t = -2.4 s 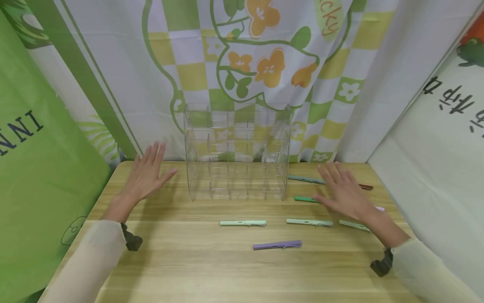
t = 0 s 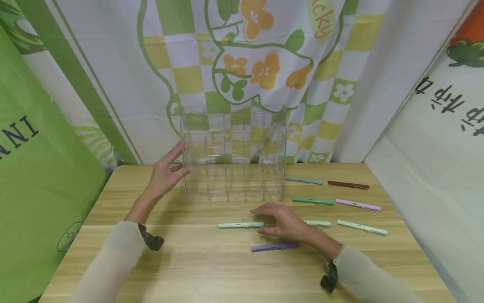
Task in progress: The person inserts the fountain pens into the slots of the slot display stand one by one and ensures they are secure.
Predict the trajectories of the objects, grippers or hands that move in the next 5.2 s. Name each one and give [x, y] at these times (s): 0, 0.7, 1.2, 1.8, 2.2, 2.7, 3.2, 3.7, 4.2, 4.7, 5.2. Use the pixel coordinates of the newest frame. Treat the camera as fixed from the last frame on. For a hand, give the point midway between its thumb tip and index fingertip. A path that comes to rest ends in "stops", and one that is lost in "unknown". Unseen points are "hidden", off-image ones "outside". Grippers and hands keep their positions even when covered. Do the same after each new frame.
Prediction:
mint green fountain pen: [241, 225] [241, 225] [241, 224] [241, 223] [242, 223] [243, 221] [247, 218] [253, 205] [261, 187] [273, 167] [284, 150]
right hand: [258, 221] [253, 225] [253, 227] [252, 224] [253, 222] [256, 220] [258, 215] [265, 202] [276, 185] [288, 168] [299, 151]

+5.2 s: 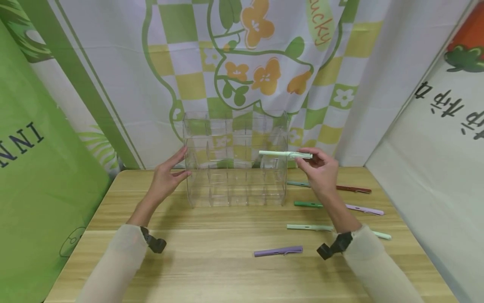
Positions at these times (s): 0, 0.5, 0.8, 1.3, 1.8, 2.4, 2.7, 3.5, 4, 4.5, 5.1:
mint green fountain pen: [285, 154] [291, 144] [291, 143] [289, 140] [285, 141] stops
right hand: [300, 155] [305, 144] [304, 142] [301, 137] [295, 137] [293, 137] [294, 140] [298, 159] [296, 181] [291, 207] [290, 232]

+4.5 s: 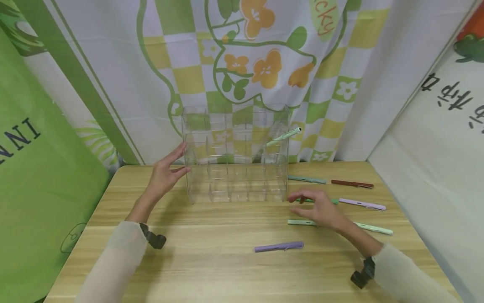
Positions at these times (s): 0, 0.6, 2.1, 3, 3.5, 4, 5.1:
purple fountain pen: [279, 247] [279, 247] [279, 246] [279, 245] [279, 240] [280, 234] [287, 207]
right hand: [292, 204] [291, 229] [288, 248] [287, 244] [288, 238] [289, 231] [298, 207]

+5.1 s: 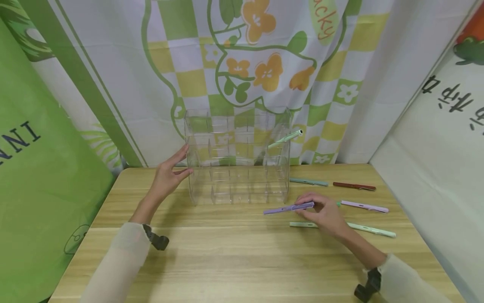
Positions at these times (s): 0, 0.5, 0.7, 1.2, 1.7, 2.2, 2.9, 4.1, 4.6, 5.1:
purple fountain pen: [289, 209] [293, 192] [295, 185] [298, 171] [295, 163] [290, 162] [286, 162] stops
right hand: [299, 209] [304, 193] [306, 186] [307, 172] [304, 164] [298, 161] [293, 160] [294, 160] [303, 168] [307, 181]

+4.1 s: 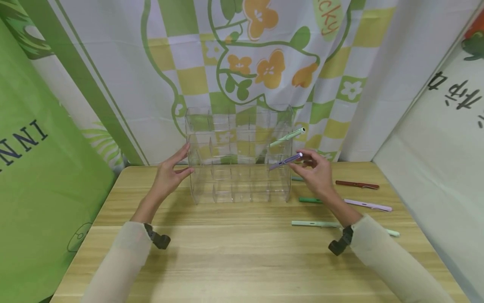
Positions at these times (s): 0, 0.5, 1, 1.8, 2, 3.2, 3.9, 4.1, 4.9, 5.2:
right hand: [296, 159] [306, 166] [310, 180] [321, 209] [323, 215] [324, 226] [323, 223] [322, 223] [321, 218] [322, 215]

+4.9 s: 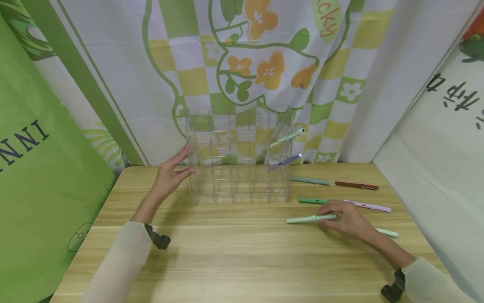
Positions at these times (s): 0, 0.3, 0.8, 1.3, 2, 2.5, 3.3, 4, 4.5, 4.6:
mint green fountain pen: [312, 219] [312, 215] [309, 209] [305, 202] [301, 187] [294, 185] [287, 186] stops
right hand: [320, 219] [321, 216] [318, 211] [316, 203] [311, 190] [303, 186] [294, 186] [291, 187] [293, 186] [295, 187]

